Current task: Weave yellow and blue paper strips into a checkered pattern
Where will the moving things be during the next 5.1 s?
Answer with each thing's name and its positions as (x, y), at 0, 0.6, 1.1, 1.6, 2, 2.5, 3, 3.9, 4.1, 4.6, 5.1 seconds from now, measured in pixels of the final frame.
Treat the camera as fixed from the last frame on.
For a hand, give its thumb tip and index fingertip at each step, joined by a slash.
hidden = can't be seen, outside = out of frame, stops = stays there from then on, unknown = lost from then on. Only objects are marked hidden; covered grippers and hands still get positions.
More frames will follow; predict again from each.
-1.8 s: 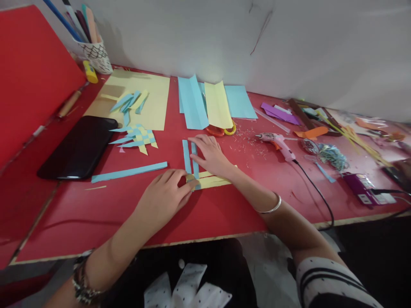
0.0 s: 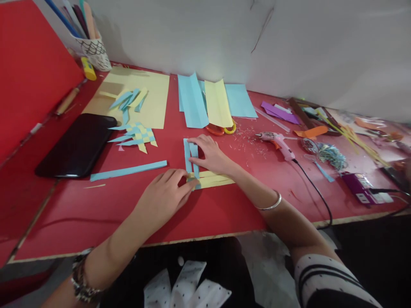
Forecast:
left hand: (187, 186)/(194, 183) (188, 186)/(195, 183) (188, 187)/(193, 184) (186, 187)/(194, 183) (188, 187)/(193, 184) (190, 187)/(191, 179) (190, 186)/(191, 184) (191, 188)/(192, 184) (195, 192)/(188, 184) stops
right hand: (190, 158)/(187, 145) (195, 152)/(204, 150) (194, 159)/(200, 161) (196, 163)/(197, 163) (196, 167)/(201, 155) (197, 166)/(197, 167) (197, 166)/(198, 167) (194, 166)/(197, 172) (196, 165)/(203, 170) (195, 167)/(197, 169) (195, 163)/(197, 165)

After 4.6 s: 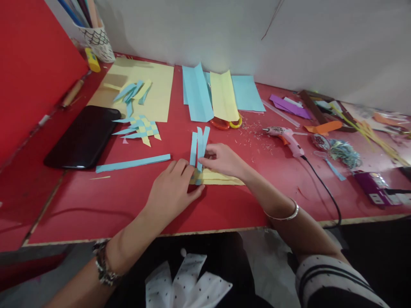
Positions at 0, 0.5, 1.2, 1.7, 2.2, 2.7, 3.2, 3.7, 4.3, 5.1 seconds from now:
right hand: (199, 161)/(201, 164) (198, 157)/(201, 160) (194, 155)/(203, 158) (195, 153)/(204, 157) (196, 155)/(203, 159) (196, 157)/(203, 159) (197, 154)/(203, 156) (195, 150)/(200, 153) (195, 143)/(198, 146) (200, 130)/(200, 129)

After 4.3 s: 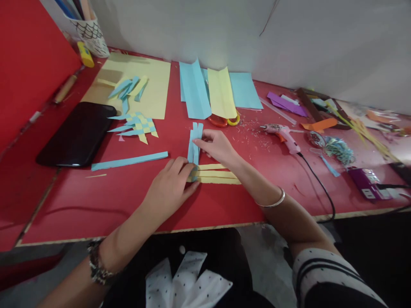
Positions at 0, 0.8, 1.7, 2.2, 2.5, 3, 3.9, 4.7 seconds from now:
left hand: (195, 179)/(195, 170) (195, 179)/(195, 169) (195, 179)/(194, 170) (194, 179)/(193, 170) (193, 184)/(196, 171) (188, 182)/(192, 167) (190, 180)/(193, 170) (198, 204)/(202, 182)
right hand: (193, 141)/(195, 144) (197, 127)/(198, 126) (199, 134)/(197, 128) (203, 163)/(199, 150) (200, 184)/(195, 169) (201, 182)/(197, 170) (204, 180)/(202, 171) (221, 172)/(217, 175)

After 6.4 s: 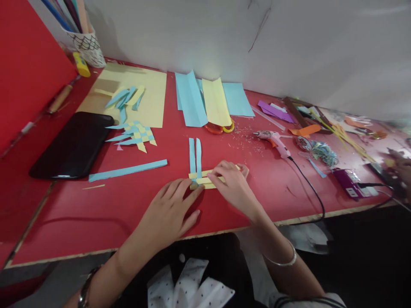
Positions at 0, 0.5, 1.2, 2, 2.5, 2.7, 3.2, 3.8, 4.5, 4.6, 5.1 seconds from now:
left hand: (195, 206)/(201, 188) (195, 206)/(199, 189) (197, 207)/(203, 187) (206, 209)/(201, 184) (195, 200)/(199, 180) (196, 201)/(199, 184) (195, 211)/(201, 186) (192, 214)/(197, 188) (194, 214)/(199, 188) (199, 216)/(202, 187) (208, 212)/(202, 183)
right hand: (209, 173)/(212, 184) (209, 174)/(213, 182) (214, 175)/(220, 182) (219, 174)/(226, 158) (222, 173)/(223, 158) (224, 172)/(225, 156) (221, 172)/(225, 154) (227, 169)/(226, 160) (239, 158)/(235, 158) (233, 159)/(225, 157) (214, 172)/(214, 174)

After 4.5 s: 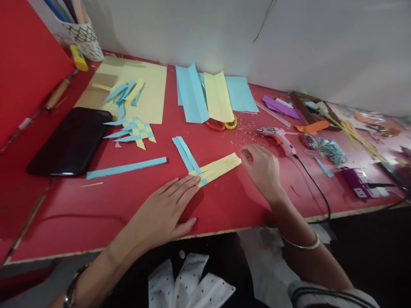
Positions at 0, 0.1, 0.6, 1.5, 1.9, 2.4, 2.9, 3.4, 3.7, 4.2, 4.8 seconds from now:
left hand: (194, 213)/(199, 187) (199, 216)/(202, 185) (208, 211)/(203, 181) (212, 216)/(201, 184) (216, 223)/(202, 184) (213, 221)/(203, 185) (200, 219)/(201, 186) (192, 193)/(197, 175) (197, 215)/(200, 181) (201, 219)/(204, 183) (198, 202)/(201, 183)
right hand: (242, 156)/(237, 156) (235, 157)/(227, 155) (215, 171)/(215, 173) (204, 165)/(210, 172) (204, 167)/(208, 170) (205, 167)/(211, 168) (215, 166)/(225, 170) (208, 176)/(207, 165) (211, 180)/(208, 175) (210, 183)/(207, 175) (221, 174)/(217, 166)

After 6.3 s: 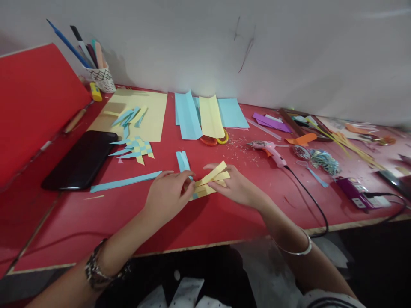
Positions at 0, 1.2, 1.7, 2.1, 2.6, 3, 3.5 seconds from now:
left hand: (190, 181)/(192, 179) (189, 175)/(193, 184) (191, 180)/(195, 177) (193, 178)/(196, 184) (197, 187)/(192, 190) (187, 180)/(193, 186) (188, 177)/(194, 186)
right hand: (208, 179)/(203, 178) (214, 184)/(212, 186) (203, 177)/(197, 174) (222, 175)/(207, 181) (192, 176)/(184, 172) (216, 172)/(212, 166) (227, 181)/(221, 176)

